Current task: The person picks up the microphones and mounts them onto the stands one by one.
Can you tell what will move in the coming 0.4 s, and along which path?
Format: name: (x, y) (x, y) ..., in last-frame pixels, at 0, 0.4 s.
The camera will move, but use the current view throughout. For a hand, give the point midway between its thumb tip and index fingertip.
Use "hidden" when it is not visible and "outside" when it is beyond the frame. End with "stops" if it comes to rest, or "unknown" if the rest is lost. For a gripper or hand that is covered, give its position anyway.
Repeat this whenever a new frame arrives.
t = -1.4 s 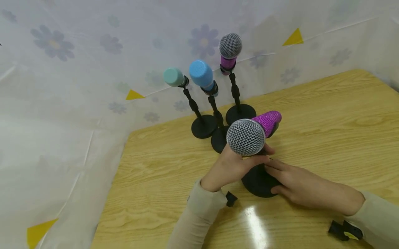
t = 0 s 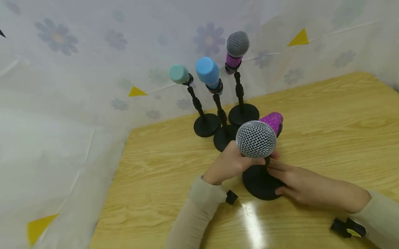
left hand: (271, 153) (260, 181)

